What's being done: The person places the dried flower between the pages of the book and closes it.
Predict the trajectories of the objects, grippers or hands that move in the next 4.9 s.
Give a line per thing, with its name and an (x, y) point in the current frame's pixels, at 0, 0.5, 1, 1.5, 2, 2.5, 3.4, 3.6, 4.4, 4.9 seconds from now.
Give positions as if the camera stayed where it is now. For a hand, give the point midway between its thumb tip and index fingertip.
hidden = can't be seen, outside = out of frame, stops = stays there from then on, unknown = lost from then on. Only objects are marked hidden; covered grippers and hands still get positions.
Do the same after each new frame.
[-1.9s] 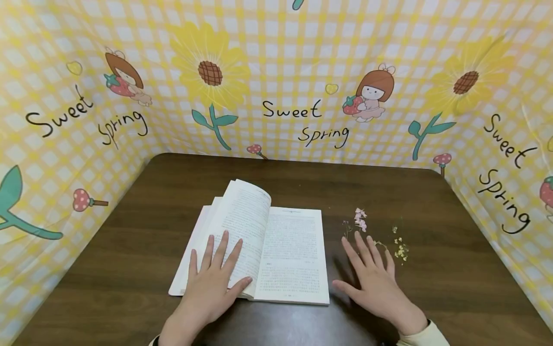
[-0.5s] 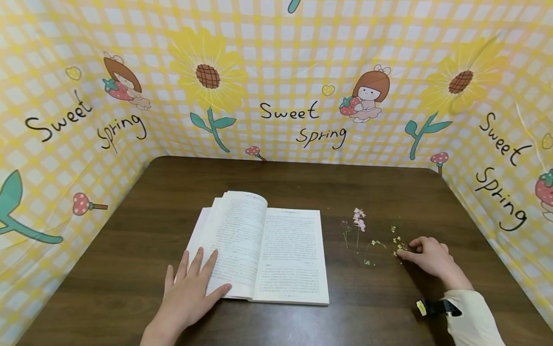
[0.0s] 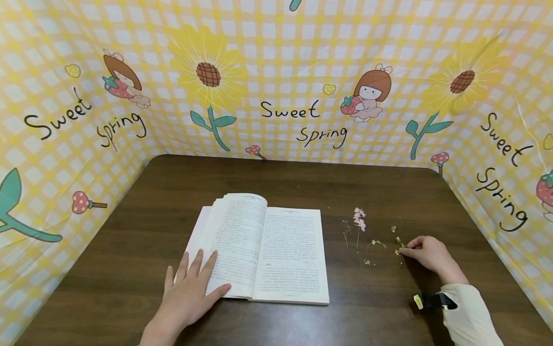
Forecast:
dried sprig with many yellow blossoms: (399, 248) (400, 249) (400, 249) (401, 249) (402, 249) (398, 246) (367, 241) (357, 240) (324, 241) (302, 247)

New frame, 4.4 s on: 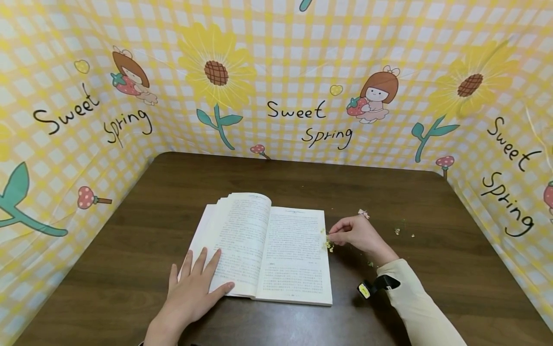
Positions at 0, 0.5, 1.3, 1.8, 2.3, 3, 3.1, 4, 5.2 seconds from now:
dried sprig with many yellow blossoms: (328, 241) (306, 247) (297, 249) (296, 249) (296, 248) (297, 247) (297, 247) (297, 247) hidden
right hand: (319, 236) (297, 240) (288, 241) (287, 241) (264, 255) (244, 284) (245, 284) (245, 284) (261, 252)

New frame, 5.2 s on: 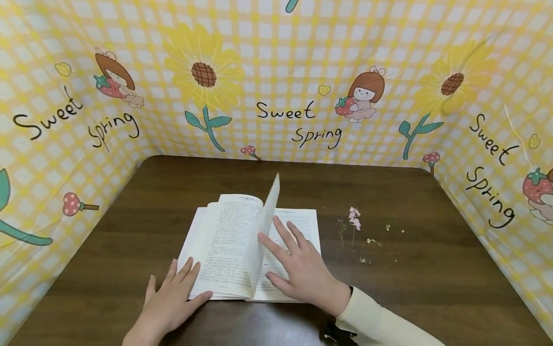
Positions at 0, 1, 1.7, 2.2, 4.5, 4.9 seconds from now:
right hand: (254, 254) (285, 282) (309, 292) (313, 296) (381, 218) (384, 218)

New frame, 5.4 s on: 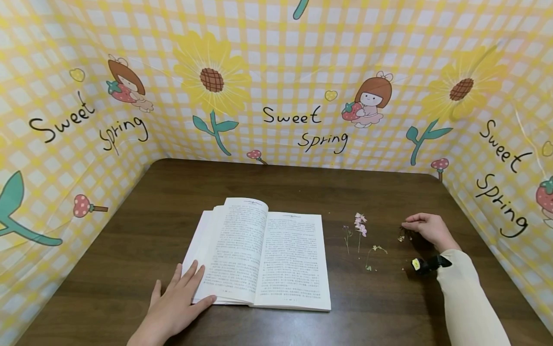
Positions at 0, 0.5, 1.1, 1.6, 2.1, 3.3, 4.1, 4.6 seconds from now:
small dried sprig with sparse pale buds: (402, 235) (403, 235) (386, 232) (349, 233) (318, 237) (291, 254) (290, 254) (293, 249)
right hand: (391, 222) (391, 223) (377, 217) (341, 220) (309, 229) (281, 241) (278, 241) (250, 268)

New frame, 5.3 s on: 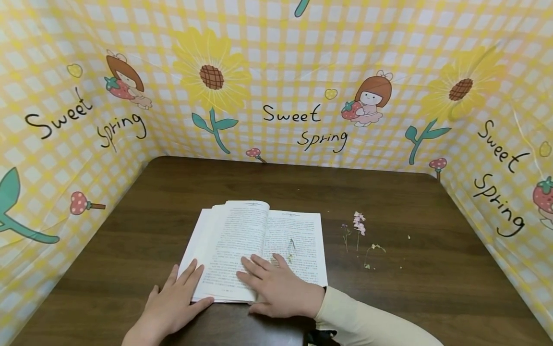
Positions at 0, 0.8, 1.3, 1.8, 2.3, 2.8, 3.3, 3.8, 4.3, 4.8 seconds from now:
right hand: (234, 288) (240, 285) (241, 275) (244, 264) (244, 274) (252, 280) (273, 287) (283, 293) (296, 306) (298, 307)

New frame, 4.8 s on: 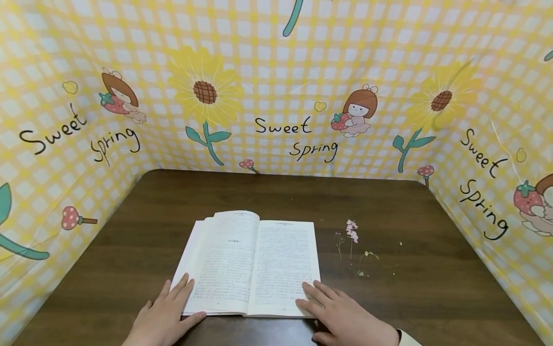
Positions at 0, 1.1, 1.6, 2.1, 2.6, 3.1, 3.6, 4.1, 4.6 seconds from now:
right hand: (294, 316) (294, 314) (295, 312) (296, 311) (306, 293) (334, 264) (360, 252) stops

